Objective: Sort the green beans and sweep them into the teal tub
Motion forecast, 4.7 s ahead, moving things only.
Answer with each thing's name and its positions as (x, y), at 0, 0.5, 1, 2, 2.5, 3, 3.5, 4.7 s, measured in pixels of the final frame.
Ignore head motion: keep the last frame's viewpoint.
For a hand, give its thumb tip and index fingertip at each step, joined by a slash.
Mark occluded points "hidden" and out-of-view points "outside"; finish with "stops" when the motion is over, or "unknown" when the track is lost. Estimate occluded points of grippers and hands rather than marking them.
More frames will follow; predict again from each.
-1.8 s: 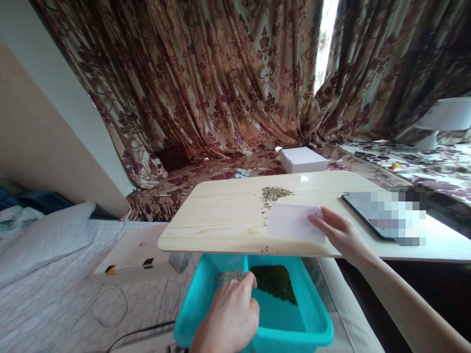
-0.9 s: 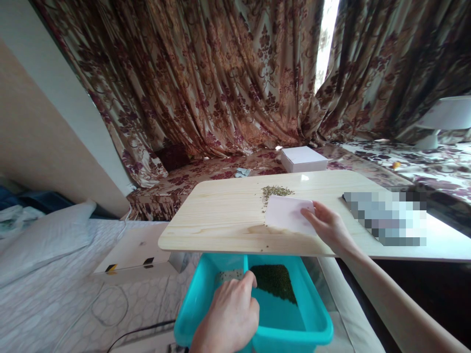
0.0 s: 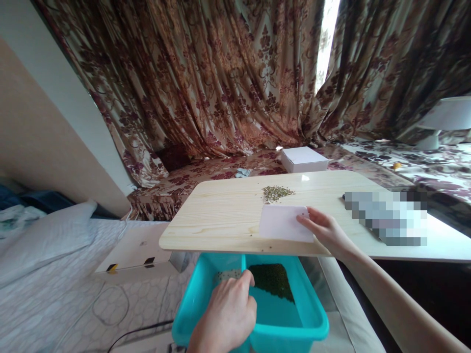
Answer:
white plastic scraper card: (285, 224) (279, 222) (283, 230) (306, 210) (304, 212) (290, 208) (288, 208) (285, 210)
teal two-compartment tub: (250, 295) (244, 294) (243, 295) (269, 303) stops
left hand: (244, 299)/(254, 289) (238, 297)/(249, 289) (238, 298)/(248, 289) (261, 308)/(272, 300) stops
right hand: (296, 215)/(295, 219) (289, 214)/(287, 218) (293, 219)/(292, 223) (314, 204)/(315, 204) (313, 206)/(315, 207) (297, 201)/(298, 203) (296, 201)/(298, 205) (292, 204)/(294, 207)

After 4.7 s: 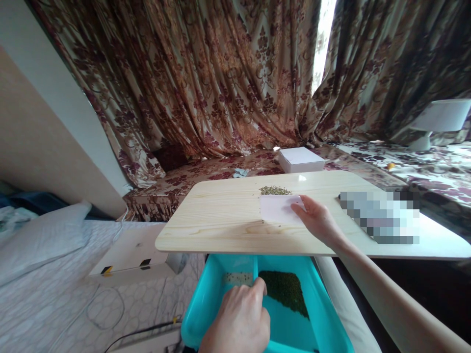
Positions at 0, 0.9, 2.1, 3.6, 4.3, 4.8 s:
white plastic scraper card: (282, 210) (291, 218) (280, 239) (302, 201) (295, 215) (297, 210)
teal two-compartment tub: (263, 304) (261, 303) (251, 298) hidden (294, 283) (292, 281)
left hand: (256, 306)/(266, 298) (253, 305)/(264, 297) (243, 301)/(253, 291) unknown
right hand: (288, 203)/(290, 207) (302, 213)/(300, 214) (294, 231)/(294, 237) (308, 197)/(316, 193) (302, 209)/(303, 205) (306, 205)/(307, 203)

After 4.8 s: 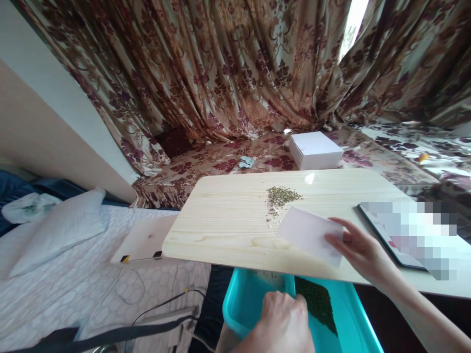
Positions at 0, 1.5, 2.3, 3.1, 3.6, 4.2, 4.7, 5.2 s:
white plastic scraper card: (310, 234) (308, 221) (280, 255) (308, 199) (303, 206) (311, 215) (310, 217) (307, 220)
teal two-compartment tub: (298, 312) (297, 310) (287, 311) hidden hidden (269, 308) (268, 314) (269, 318)
pile of green beans mixed with grains: (281, 197) (281, 197) (281, 198) (277, 201) (275, 203) (278, 206) stops
left hand: (300, 326)/(300, 320) (296, 324)/(296, 315) (287, 321)/(289, 315) unknown
right hand: (323, 236)/(322, 225) (319, 218)/(322, 211) (290, 245)/(285, 237) (318, 204)/(319, 203) (317, 209)/(312, 208) (326, 219)/(321, 215) (326, 221)/(318, 216) (323, 223)/(317, 219)

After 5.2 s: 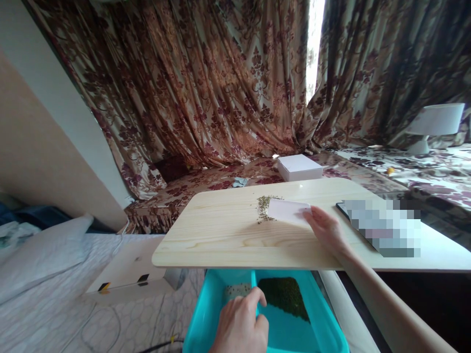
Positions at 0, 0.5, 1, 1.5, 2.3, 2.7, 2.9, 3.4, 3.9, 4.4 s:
right hand: (302, 211)/(298, 211) (306, 211)/(305, 210) (307, 211)/(306, 212) (305, 212)/(306, 212) (303, 212)/(302, 210) (309, 212)/(308, 210) (307, 213)/(306, 210) stops

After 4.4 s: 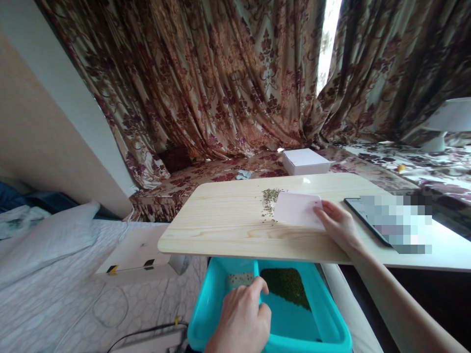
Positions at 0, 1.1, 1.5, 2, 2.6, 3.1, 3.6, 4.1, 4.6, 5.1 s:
white plastic scraper card: (298, 210) (298, 210) (296, 209) (297, 210) (298, 207) (296, 208) (298, 209) (298, 211) (297, 211) (292, 224)
teal two-compartment tub: (266, 305) (266, 305) (266, 305) (266, 302) (265, 302) (264, 303) (263, 303) (262, 303) (261, 304) (258, 300)
right hand: (311, 207)/(312, 204) (310, 206)/(311, 204) (309, 206)/(310, 204) (310, 206)/(311, 204) (311, 205)/(312, 202) (309, 206)/(309, 203) (311, 205)/(313, 203) (311, 207)/(312, 205) (311, 207)/(312, 205) (307, 219)/(303, 220)

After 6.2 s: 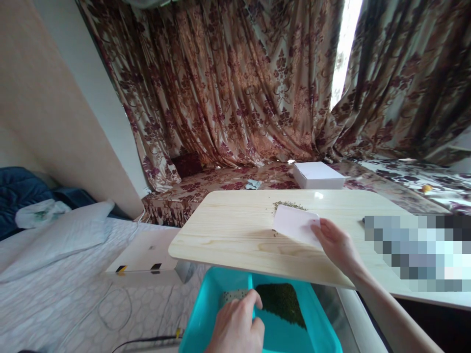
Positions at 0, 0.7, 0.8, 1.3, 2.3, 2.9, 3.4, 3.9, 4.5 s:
white plastic scraper card: (297, 226) (297, 230) (298, 235) (302, 229) (273, 265) (316, 222) (311, 219) (311, 224) (306, 222)
teal two-compartment tub: (258, 316) (257, 319) (256, 318) (255, 319) (236, 318) (257, 321) (278, 324) (278, 327) (277, 330)
pile of green beans mixed with grains: (287, 206) (287, 206) (287, 206) (287, 206) (287, 206) (287, 210) (284, 212) (284, 212) (280, 214)
left hand: (251, 322)/(260, 308) (250, 319)/(260, 307) (249, 319)/(259, 307) (248, 319)/(258, 307) (230, 317)/(241, 305) unknown
right hand: (307, 224)/(309, 224) (310, 229)/(313, 230) (310, 232)/(313, 233) (314, 229)/(316, 228) (284, 254)/(287, 258) (331, 221)/(332, 220) (323, 218)/(324, 216) (326, 222)/(326, 222) (318, 221)/(319, 220)

